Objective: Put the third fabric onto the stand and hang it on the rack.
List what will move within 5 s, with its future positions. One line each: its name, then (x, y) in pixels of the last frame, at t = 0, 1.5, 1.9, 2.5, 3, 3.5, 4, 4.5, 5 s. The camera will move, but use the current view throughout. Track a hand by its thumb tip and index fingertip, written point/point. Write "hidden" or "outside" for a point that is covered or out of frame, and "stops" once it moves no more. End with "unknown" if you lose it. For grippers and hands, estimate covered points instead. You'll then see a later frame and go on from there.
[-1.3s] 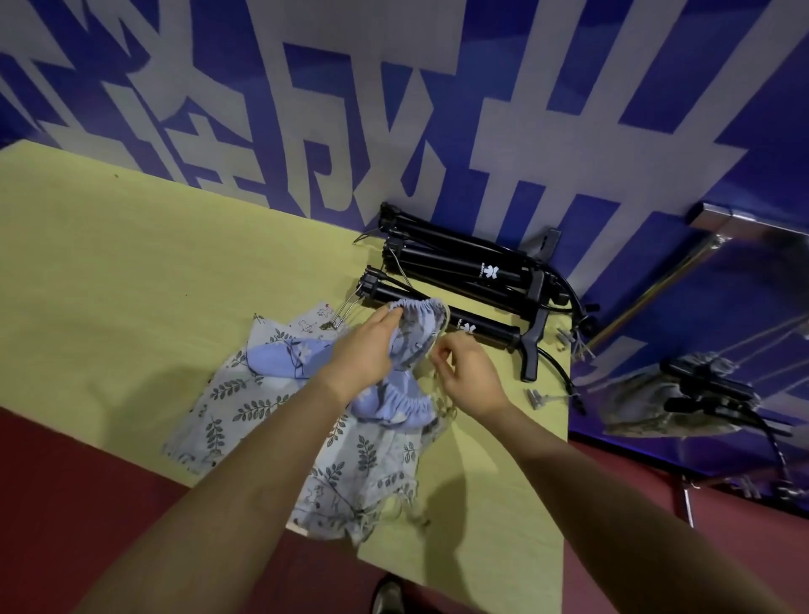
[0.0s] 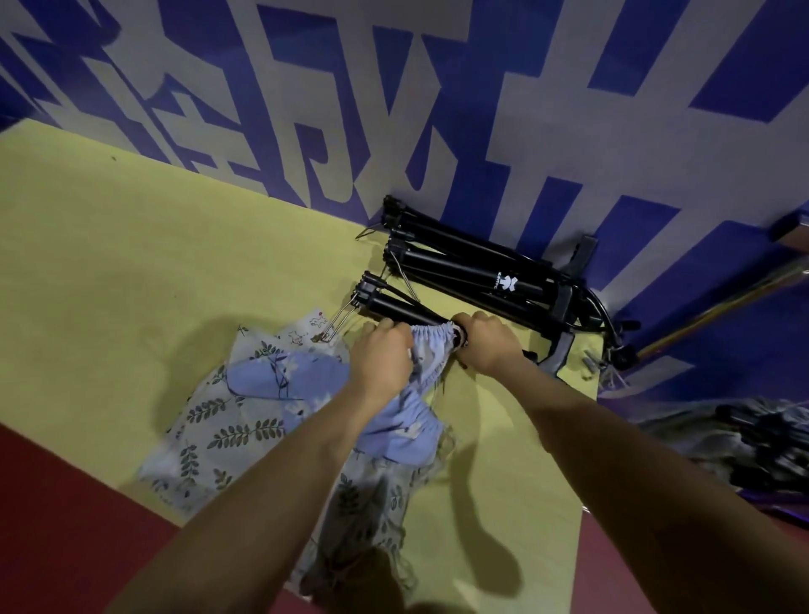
blue floral drawstring bag: (386, 411) (370, 437) (366, 417) (343, 416) (336, 429) (329, 424) (336, 416) (332, 425) (342, 438)
black hand pump: (436, 323) (507, 373) (505, 385) (487, 401) (489, 401) (515, 344) (444, 252) (375, 211) (396, 237)
left hand: (395, 349)/(405, 341) (387, 370)/(433, 315) (359, 337)/(377, 305) (335, 316)/(348, 314) (360, 310)/(335, 349) (434, 382)/(438, 330) (407, 315)/(378, 282) (376, 292)/(347, 282) (381, 320)/(348, 306)
right hand: (455, 344)/(455, 319) (486, 392)/(501, 351) (485, 409)/(491, 364) (490, 421)/(481, 379) (496, 420)/(482, 373) (500, 363)/(484, 335) (450, 347)/(464, 315) (382, 387)/(394, 389) (430, 299)/(443, 278)

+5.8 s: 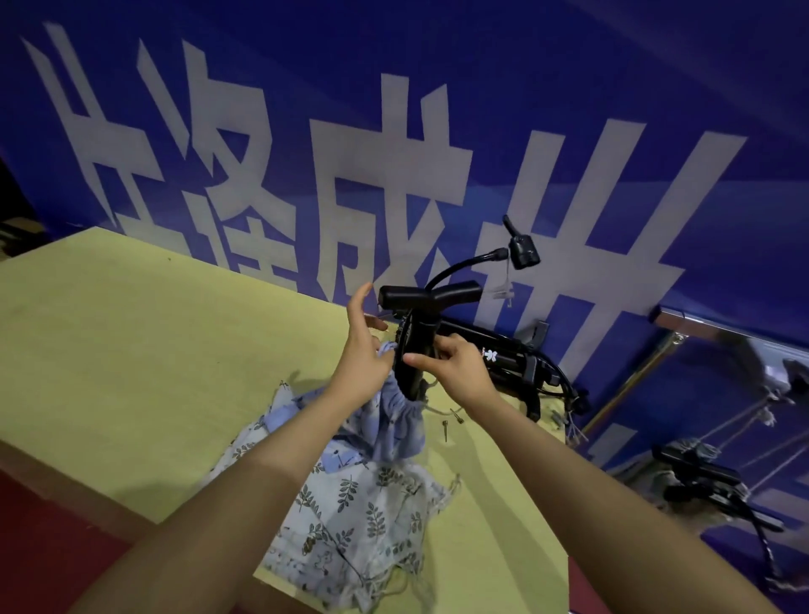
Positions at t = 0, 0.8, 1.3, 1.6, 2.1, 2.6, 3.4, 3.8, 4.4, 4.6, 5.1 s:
blue floral drawstring bag: (379, 424) (372, 420) (367, 406) (369, 407) (413, 376) (515, 407) (659, 482) (723, 584) outside outside (795, 609)
black hand pump: (417, 344) (404, 329) (406, 325) (414, 315) (439, 273) (496, 283) (632, 446) (681, 527) (759, 585) (773, 598) outside
left hand: (393, 346)/(373, 283) (372, 323)/(368, 275) (382, 315)/(412, 285) (421, 314)/(428, 300) (440, 251)/(436, 233) (536, 294)/(511, 279) outside/(765, 408) outside outside outside outside
right hand: (406, 352)/(413, 336) (459, 297)/(466, 293) (423, 245)/(411, 244) (435, 236)/(434, 257) (523, 122)/(494, 145) (601, 99)/(610, 162) outside outside outside outside outside

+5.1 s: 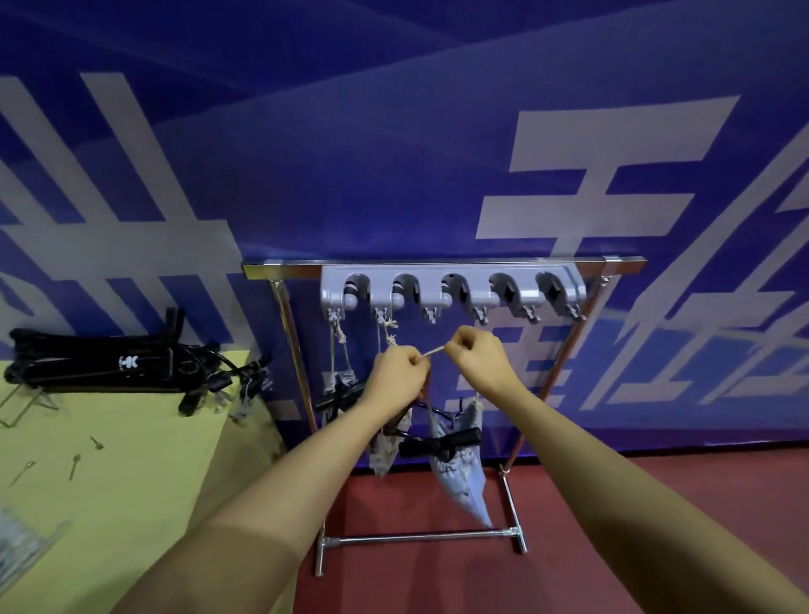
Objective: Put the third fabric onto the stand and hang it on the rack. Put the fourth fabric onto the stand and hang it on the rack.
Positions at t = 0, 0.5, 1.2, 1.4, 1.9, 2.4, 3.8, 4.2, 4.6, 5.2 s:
blue floral drawstring bag: (460, 471) (424, 431) (423, 447) stops
black hand pump: (445, 444) (419, 410) stops
white leaf-print drawstring bag: (15, 547) (15, 547) (15, 547) (15, 547) (15, 547) outside outside outside outside outside
small metal inflation needle: (75, 466) (75, 466) (75, 466) (75, 466) (75, 466) (75, 466) hidden (62, 456) outside hidden
left hand: (422, 360)/(425, 379) (419, 321)/(423, 340) (326, 364)/(336, 376) (245, 384)/(254, 393) (0, 450)/(21, 454) outside outside outside outside outside/(9, 409)
right hand: (450, 347)/(460, 359) (442, 327)/(439, 337) (368, 366)/(363, 378) (292, 382)/(287, 394) (65, 456)/(54, 467) outside/(4, 552) (79, 463)/(100, 458) (51, 451)/(62, 452) outside (97, 356)/(105, 327)

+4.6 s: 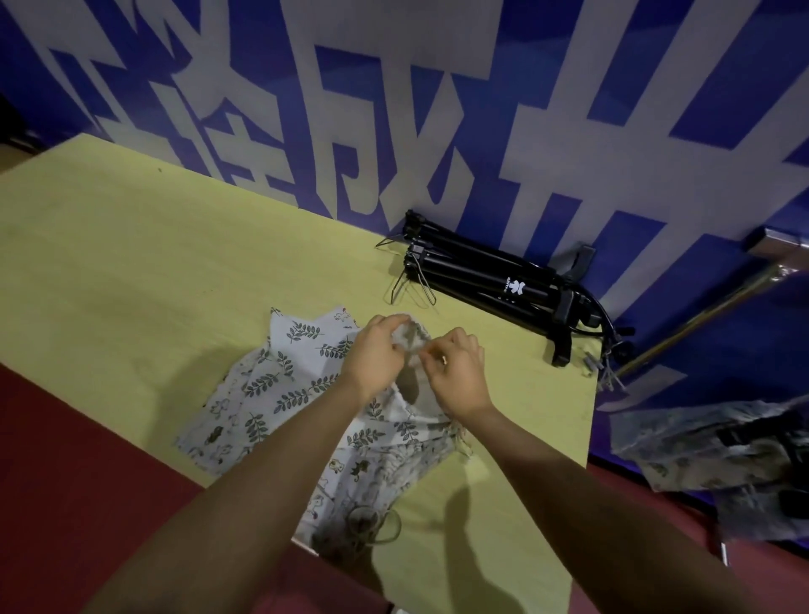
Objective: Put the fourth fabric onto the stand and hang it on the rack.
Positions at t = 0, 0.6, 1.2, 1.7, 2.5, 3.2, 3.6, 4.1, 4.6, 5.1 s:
white leaf-print drawstring bag: (316, 386) (322, 385) (319, 382) (344, 374) (352, 381) (365, 378) (375, 387) (428, 337) (451, 342) (453, 363)
black hand pump: (487, 253) (495, 256) (487, 269) (526, 280) (510, 388) (489, 297) (477, 217) (443, 197) (483, 247) (460, 287)
left hand: (394, 342)/(409, 309) (422, 306)/(431, 299) (416, 306)/(422, 303) (395, 329)/(413, 293) (393, 372)/(418, 306) (448, 335)/(426, 308) (446, 292)/(415, 294) (426, 278)/(396, 279) (412, 334)/(426, 269) (420, 268)/(459, 187)
right hand: (423, 350)/(421, 351) (499, 273)/(509, 243) (499, 287)/(504, 255) (536, 313)/(549, 281) (534, 435)/(528, 386) (484, 343)/(488, 313) (438, 383)/(447, 361) (465, 273)/(477, 230) (462, 263)/(495, 238) (444, 333)/(471, 312)

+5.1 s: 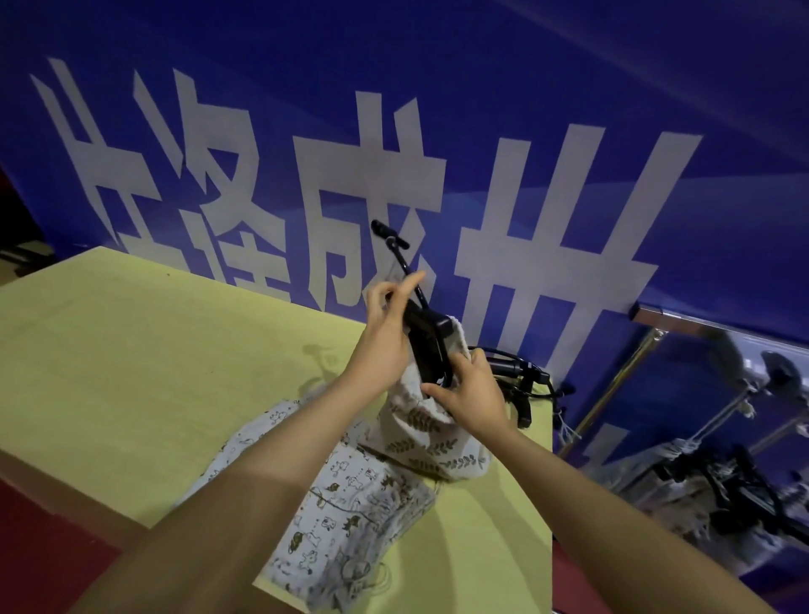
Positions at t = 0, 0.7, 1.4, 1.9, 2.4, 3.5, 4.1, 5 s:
white leaf-print drawstring bag: (430, 424) (428, 413) (451, 430) (438, 412) (434, 399) (615, 471) (683, 561) outside
black hand pump: (430, 344) (441, 342) (483, 339) (492, 327) (482, 319) (686, 412) (758, 604) outside
left hand: (400, 329)/(424, 273) (418, 317)/(432, 308) (479, 343)/(481, 310) (464, 326)/(489, 295) (458, 316)/(482, 291) (691, 419)/(664, 364) outside outside/(781, 589)
right hand: (420, 381)/(440, 366) (481, 310)/(474, 311) (502, 348)/(501, 318) (519, 338)/(519, 351) (543, 266)/(539, 288) outside outside outside

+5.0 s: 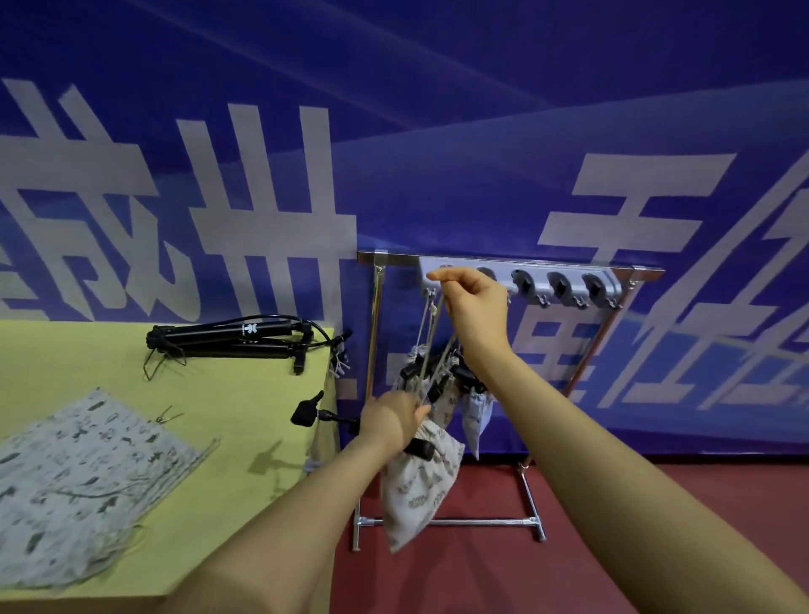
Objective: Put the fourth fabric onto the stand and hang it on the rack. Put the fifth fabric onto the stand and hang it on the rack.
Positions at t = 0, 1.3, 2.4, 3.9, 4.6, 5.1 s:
white leaf-print drawstring bag: (417, 481) (501, 431) (498, 442) (498, 442) hidden hidden
black hand pump: (407, 443) (555, 362) (516, 376) hidden hidden hidden
white cartoon-print drawstring bag: (82, 487) (82, 487) (82, 487) (50, 491) (83, 481) (103, 483)
left hand: (428, 398)/(415, 416) (546, 299)/(548, 310) (471, 326)/(473, 332) (158, 471)/(148, 463) (104, 435)/(107, 410) (62, 405)/(77, 394)
right hand: (446, 283)/(431, 276) (560, 298)/(557, 302) (500, 334)/(493, 336) (182, 455)/(181, 454) (136, 410)/(126, 415) (178, 411)/(173, 405)

